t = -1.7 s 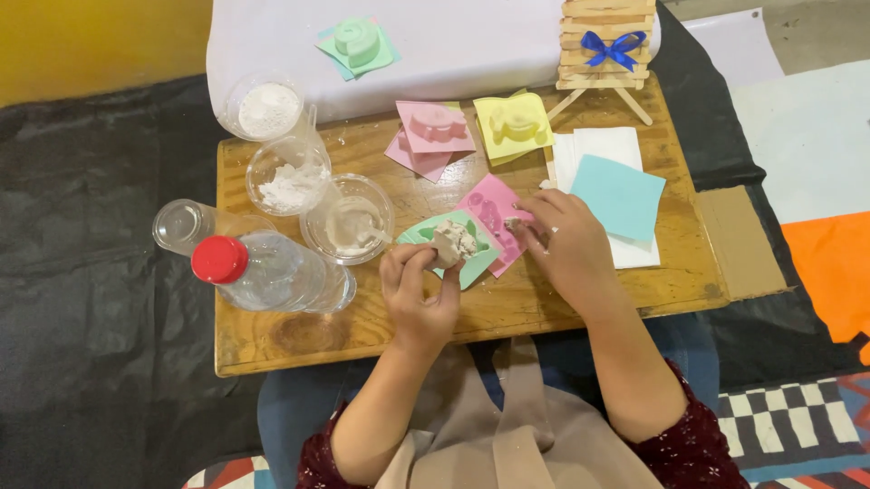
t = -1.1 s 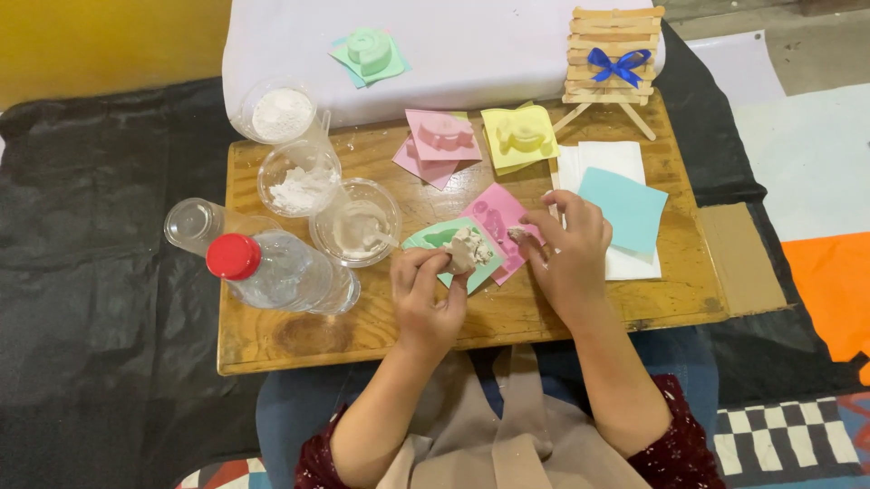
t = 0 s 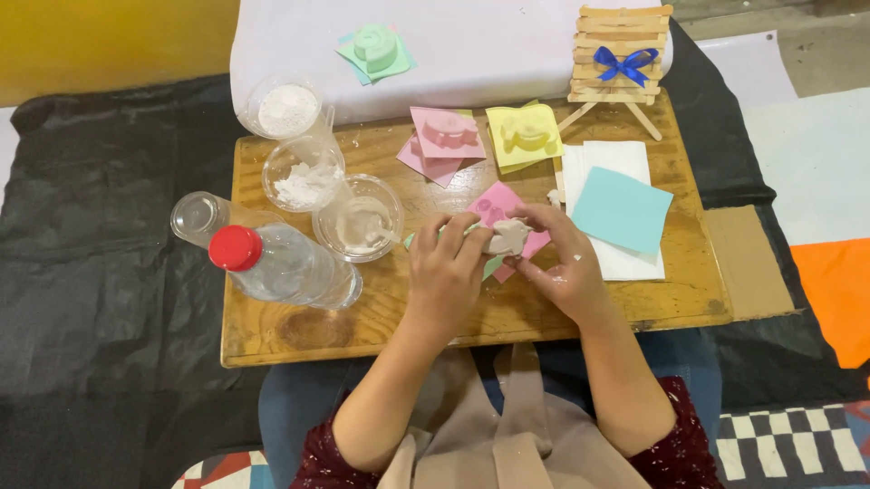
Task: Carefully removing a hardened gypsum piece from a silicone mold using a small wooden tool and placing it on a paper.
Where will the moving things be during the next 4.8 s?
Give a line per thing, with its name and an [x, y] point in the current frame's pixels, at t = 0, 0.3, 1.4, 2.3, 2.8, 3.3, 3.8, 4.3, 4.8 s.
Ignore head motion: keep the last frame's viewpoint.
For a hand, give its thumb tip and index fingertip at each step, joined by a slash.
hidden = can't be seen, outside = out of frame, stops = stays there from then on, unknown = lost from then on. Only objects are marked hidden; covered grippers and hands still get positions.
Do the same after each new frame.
white gypsum cast piece: [504, 238] [516, 234] [526, 233] [550, 219] [538, 220] [527, 239] [490, 229] [477, 237] [473, 232]
left hand: [491, 246]/[487, 232] [504, 250]/[481, 206] [495, 259]/[460, 224] [458, 263]/[455, 240] [505, 263]/[483, 223] [533, 255]/[523, 246] [495, 240]/[483, 236] [480, 245]/[472, 242] [477, 242]/[469, 248]
right hand: [502, 260]/[515, 204] [515, 257]/[528, 212] [520, 255]/[544, 215] [532, 239]/[570, 208] [525, 240]/[560, 210] [522, 257]/[551, 236] [548, 241]/[554, 209] [473, 271]/[493, 225] [483, 246]/[509, 220]

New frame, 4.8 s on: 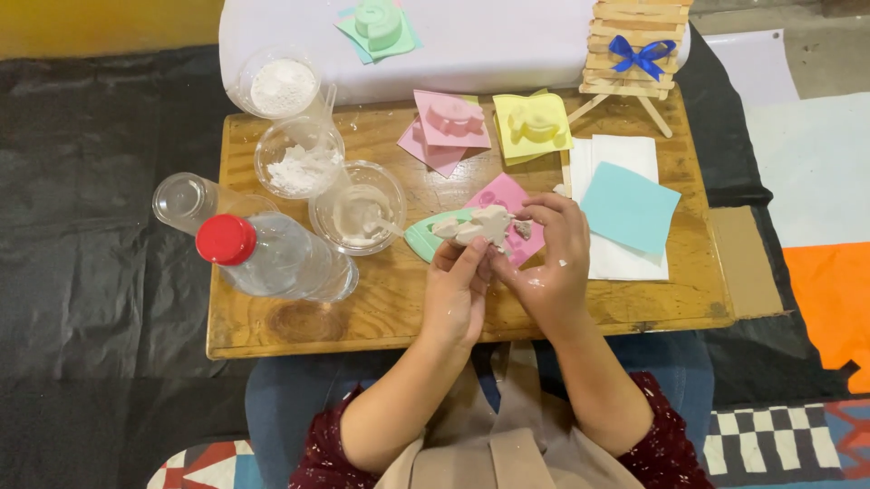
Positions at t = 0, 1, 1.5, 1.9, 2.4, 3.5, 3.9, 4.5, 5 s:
white gypsum cast piece: [478, 227] [446, 234] [452, 235] [462, 237] [460, 232] [479, 238] [470, 234] [464, 229] [462, 228]
plaster-tipped wooden stick: [561, 192] hidden hidden hidden hidden [553, 218] [555, 207] stops
left hand: [481, 238]/[472, 243] [451, 244]/[437, 248] [454, 246]/[441, 249] [463, 247]/[446, 249] [459, 246]/[444, 248] [480, 248]/[465, 250] [469, 243]/[457, 250] [459, 238]/[457, 227] [457, 235]/[455, 224]
right hand: [490, 243]/[519, 217] [540, 247]/[530, 211] [545, 230]/[540, 225] [544, 232]/[540, 220] [536, 233]/[521, 208] [565, 242]/[564, 241] [569, 223]/[574, 226] [575, 190]/[570, 183] [577, 178]/[591, 177]

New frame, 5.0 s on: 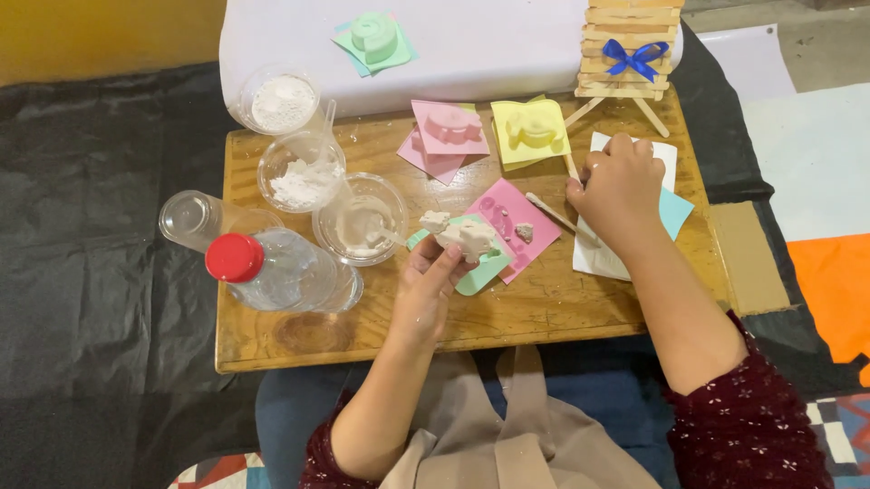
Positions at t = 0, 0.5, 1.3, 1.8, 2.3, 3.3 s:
white gypsum cast piece: [464, 238] [465, 238] [479, 247] [486, 256] [482, 250] [489, 269]
clean wooden popsicle stick: [571, 166] [578, 173] [529, 243] [515, 256] [523, 239] [500, 243]
left hand: [459, 245]/[456, 234] [459, 248]/[458, 236] [476, 256]/[472, 252] [489, 260]/[485, 243] [488, 256]/[483, 248] [479, 275]/[476, 270]
right hand: [576, 183]/[590, 182] [592, 196]/[607, 203] [553, 252]/[544, 239] [547, 255]/[538, 252] [547, 252]/[540, 244] [532, 256]/[524, 252]

